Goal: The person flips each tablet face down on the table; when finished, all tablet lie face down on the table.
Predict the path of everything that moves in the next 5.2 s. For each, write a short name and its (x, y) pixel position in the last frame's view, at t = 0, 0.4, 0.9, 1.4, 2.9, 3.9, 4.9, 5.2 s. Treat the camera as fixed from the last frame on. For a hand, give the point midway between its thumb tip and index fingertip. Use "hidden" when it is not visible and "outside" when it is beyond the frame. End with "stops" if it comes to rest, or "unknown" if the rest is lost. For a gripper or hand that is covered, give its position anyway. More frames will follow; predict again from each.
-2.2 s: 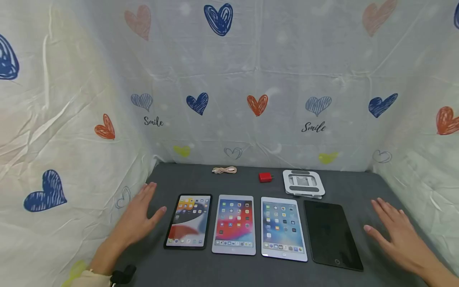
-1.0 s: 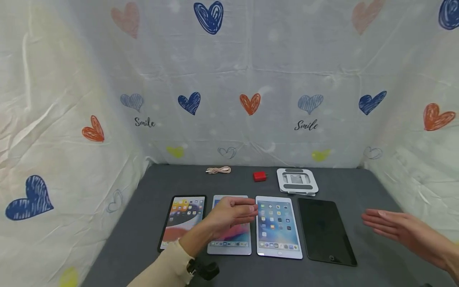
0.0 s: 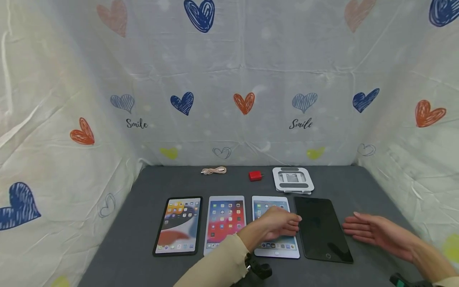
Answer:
large space-gray tablet with dark screen: (322, 230) (325, 229) (337, 230) (348, 228) (314, 228) (328, 230) stops
left hand: (299, 219) (305, 221) (316, 226) (325, 224) (296, 198) (301, 213) (259, 207) (250, 213)
right hand: (348, 219) (349, 219) (358, 214) (368, 204) (330, 212) (352, 216) (319, 211) (308, 213)

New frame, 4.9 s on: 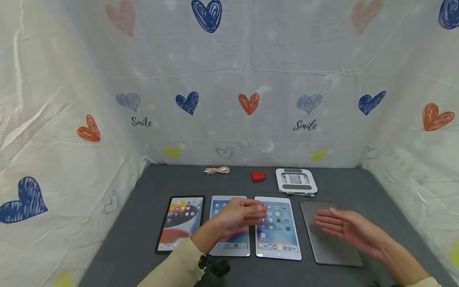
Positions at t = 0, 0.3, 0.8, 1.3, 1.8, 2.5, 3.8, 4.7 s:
gold tablet with blue wallpaper: (278, 228) (278, 228) (278, 228) (277, 228) (288, 228) (315, 229) (278, 228) (283, 230)
left hand: (262, 207) (253, 213) (252, 213) (253, 214) (263, 218) (283, 213) (256, 207) (262, 216)
right hand: (323, 212) (311, 215) (304, 218) (301, 217) (307, 212) (330, 209) (299, 219) (307, 217)

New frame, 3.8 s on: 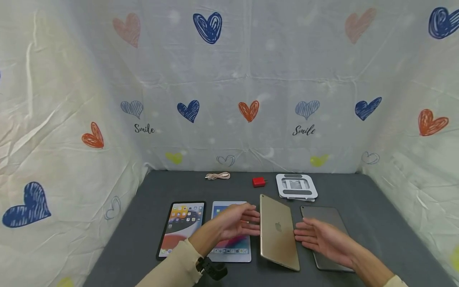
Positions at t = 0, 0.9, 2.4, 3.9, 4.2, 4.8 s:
gold tablet with red wallpaper: (229, 230) (229, 230) (229, 230) (246, 228) (254, 230) (255, 227)
left hand: (256, 212) (262, 220) (202, 217) (222, 220) (230, 222) (234, 206)
right hand: (299, 223) (307, 222) (261, 215) (263, 209) (271, 210) (268, 204)

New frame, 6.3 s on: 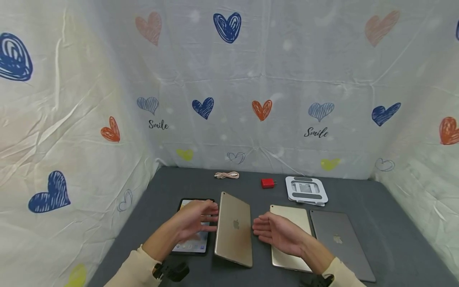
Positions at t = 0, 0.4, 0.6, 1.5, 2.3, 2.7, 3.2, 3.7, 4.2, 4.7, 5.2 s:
gold tablet with red wallpaper: (234, 229) (237, 231) (240, 232) (244, 232) stops
small gray tablet with black bezel: (191, 226) (191, 226) (191, 226) (191, 226) (191, 226) (191, 226) (191, 226) (203, 227) (219, 228) (215, 225) (206, 223)
left hand: (216, 208) (216, 213) (219, 215) (213, 214) (169, 213) (164, 214) (168, 214) (183, 214) (203, 211) (216, 198) (204, 194)
right hand: (256, 221) (258, 222) (262, 221) (266, 217) (233, 211) (221, 213) (218, 214) (222, 212) (237, 211) (226, 204) (213, 199)

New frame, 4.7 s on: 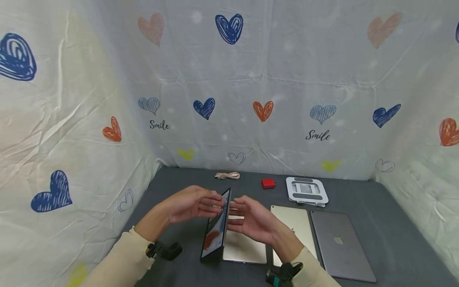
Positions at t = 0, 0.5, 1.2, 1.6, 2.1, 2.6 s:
small gray tablet with black bezel: (217, 225) (208, 222) (192, 223) (189, 226) (198, 227) (199, 227)
left hand: (217, 198) (205, 194) (184, 196) (177, 202) (181, 208) (183, 213)
right hand: (228, 204) (214, 199) (210, 207) (218, 215) (223, 215) (224, 214)

